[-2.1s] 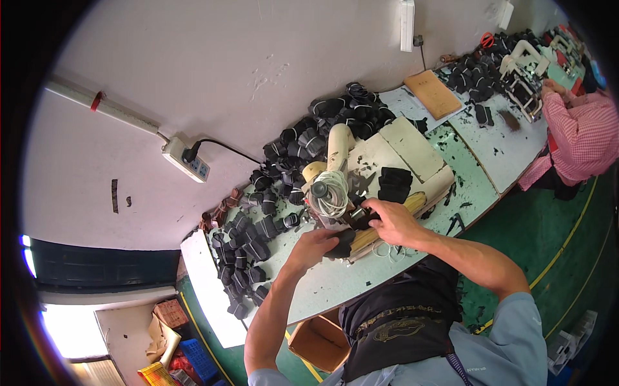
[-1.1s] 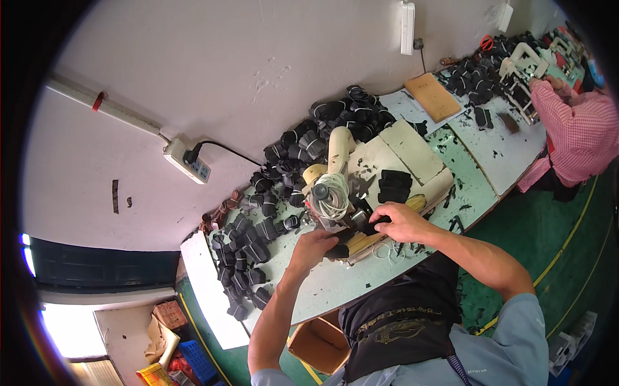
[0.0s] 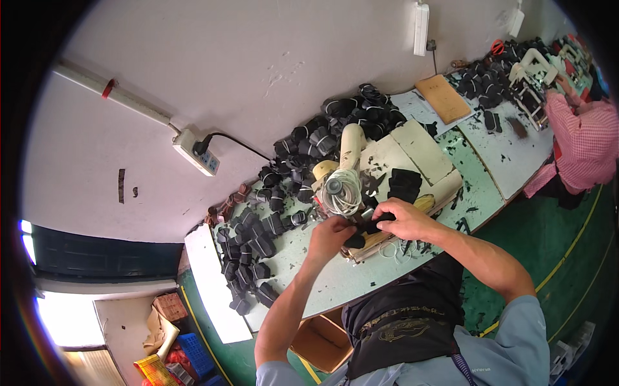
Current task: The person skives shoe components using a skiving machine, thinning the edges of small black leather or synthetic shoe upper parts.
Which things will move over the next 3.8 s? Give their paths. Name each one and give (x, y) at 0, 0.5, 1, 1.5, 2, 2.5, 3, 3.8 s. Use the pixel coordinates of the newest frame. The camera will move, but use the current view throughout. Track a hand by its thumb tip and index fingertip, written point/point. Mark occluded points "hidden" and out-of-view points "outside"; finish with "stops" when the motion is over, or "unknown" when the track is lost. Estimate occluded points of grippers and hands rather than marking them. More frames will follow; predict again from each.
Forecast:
stack of black leather pieces: (367, 230) (370, 229) (370, 228) (370, 225) (367, 225) (371, 224) (376, 248) (349, 239)
left hand: (352, 229)/(348, 226) (343, 234)/(340, 229) (344, 236)/(341, 227) (349, 230)/(347, 221) (350, 227)/(345, 217) (352, 227)/(346, 216) (384, 262)/(366, 240) (346, 238)/(347, 241)
right hand: (379, 226)/(377, 219) (383, 225)/(381, 219) (384, 222)/(381, 216) (379, 224)/(376, 218) (377, 220)/(375, 213) (380, 221)/(376, 217) (378, 250)/(372, 238) (381, 226)/(381, 216)

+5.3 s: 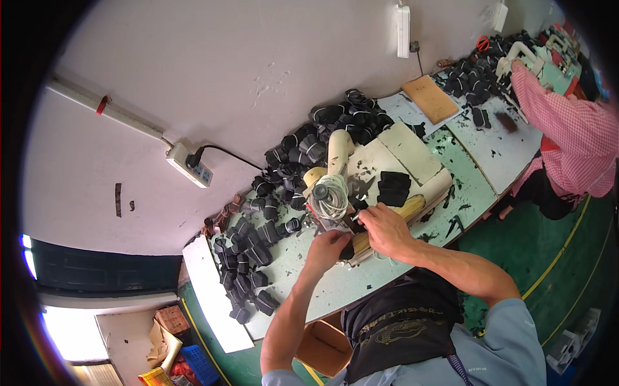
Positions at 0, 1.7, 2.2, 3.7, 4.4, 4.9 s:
stack of black leather pieces: (349, 243) (355, 240) (357, 237) (353, 233) stops
left hand: (348, 235)/(348, 239) (349, 229)/(344, 232) (349, 229)/(344, 233) (343, 239)/(343, 233) (339, 247)/(341, 241) (349, 236)/(346, 233)
right hand: (369, 228)/(365, 221) (372, 228)/(366, 223) (373, 230)/(367, 224) (376, 229)/(369, 220) (384, 223)/(374, 209) (373, 230)/(366, 220)

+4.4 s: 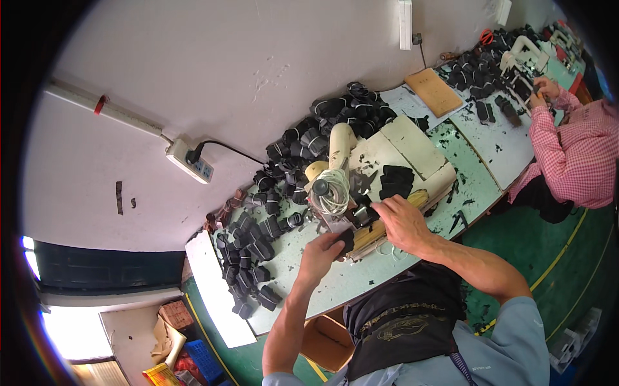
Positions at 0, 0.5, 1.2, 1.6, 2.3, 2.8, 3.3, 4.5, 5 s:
stack of black leather pieces: (356, 229) (358, 226) (360, 227) (362, 224) (386, 196) (399, 155) (394, 172) (390, 176) (390, 176)
bundle of black leather pieces: (260, 275) (260, 275) (260, 275) (260, 275) (260, 275) (260, 275) (260, 275) (348, 284) (362, 297)
white elastic band: hidden hidden hidden hidden hidden hidden hidden (342, 288) (366, 273)
left hand: (342, 243)/(343, 237) (352, 232)/(349, 229) (344, 236)/(343, 230) (343, 235)/(341, 229) (330, 254)/(329, 250) (299, 287)/(298, 285) (264, 288)/(254, 279) (350, 295)/(356, 285) (363, 311)/(359, 290)
right hand: (386, 218)/(377, 205) (376, 226)/(369, 215) (380, 228)/(372, 217) (376, 227)/(368, 216) (396, 208)/(390, 192) (408, 159)/(408, 134) (406, 155)/(410, 135) (358, 288)/(356, 286) (366, 262)/(368, 264)

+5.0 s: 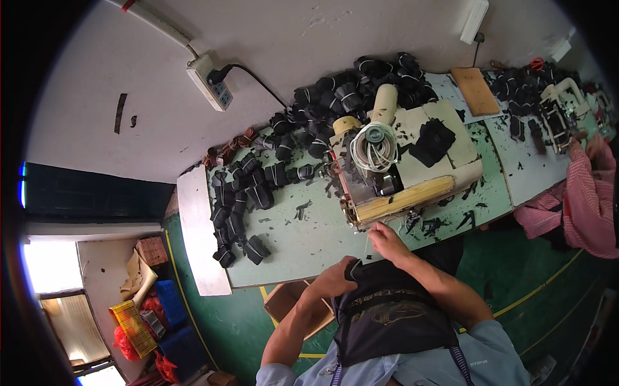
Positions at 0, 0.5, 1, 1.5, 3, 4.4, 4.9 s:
bundle of black leather pieces: (352, 270) (350, 251) (337, 258) (324, 256) (311, 260) (309, 268) (306, 265)
left hand: (354, 286)/(354, 262) (355, 262)/(338, 236) (348, 265)/(344, 254) (328, 260)/(328, 254) (312, 261)/(314, 255) (312, 270)/(314, 265) (308, 265)/(311, 258)
right hand: (369, 235)/(369, 237) (348, 241)/(351, 239) (325, 253)/(330, 248) (329, 254)/(334, 247) (318, 255)/(310, 246) (309, 267)/(312, 261) (329, 243)/(325, 235)

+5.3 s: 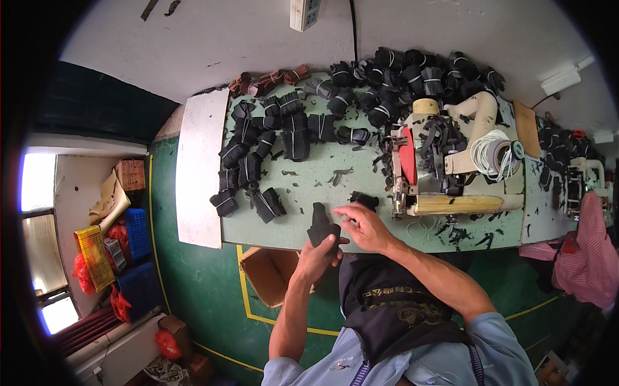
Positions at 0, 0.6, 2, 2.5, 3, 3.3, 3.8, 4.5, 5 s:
bundle of black leather pieces: (323, 235) (300, 240) (382, 239) (397, 234) (405, 225) (406, 232) (416, 223) (424, 195) (424, 193)
small stack of dark leather pieces: (319, 213) (322, 219) (344, 218) stops
left hand: (333, 233)/(338, 232) (314, 237)/(311, 239) (392, 250)/(378, 248) (388, 234)/(389, 228) (390, 227)/(387, 219) (395, 232)/(394, 222) (403, 225)/(404, 209) (416, 185)/(412, 188) (419, 185)/(414, 190)
right hand: (346, 222)/(339, 207) (330, 222)/(330, 212) (388, 242)/(392, 236) (410, 235)/(404, 225) (423, 226)/(422, 216) (412, 237)/(414, 224) (418, 228)/(419, 213) (450, 190)/(454, 179) (452, 191)/(449, 184)

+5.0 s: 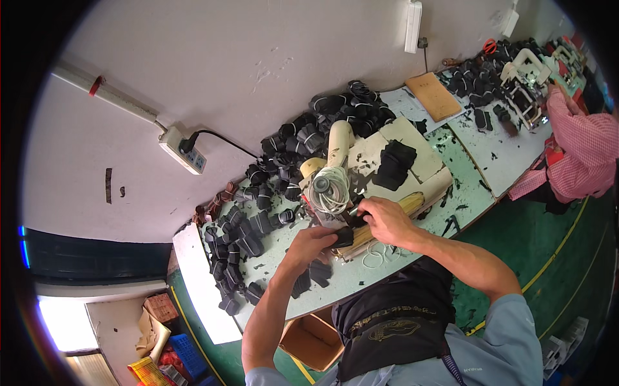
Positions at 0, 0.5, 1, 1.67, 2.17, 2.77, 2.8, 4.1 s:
bundle of black leather pieces: (344, 234) (340, 238) (345, 233) (355, 224) (355, 226) (358, 241) (358, 241) (338, 240)
left hand: (335, 231)/(337, 236) (331, 235)/(331, 238) (329, 235)/(328, 234) (334, 229)/(334, 228) (336, 227)/(336, 224) (359, 257)/(353, 238) (355, 257)/(347, 237) (333, 234)/(332, 233)
right hand: (368, 218)/(362, 214) (371, 220)/(369, 212) (372, 227)/(370, 221) (370, 218)/(368, 213) (369, 221)/(365, 215) (364, 250)/(355, 236) (361, 250)/(351, 239) (371, 224)/(368, 221)

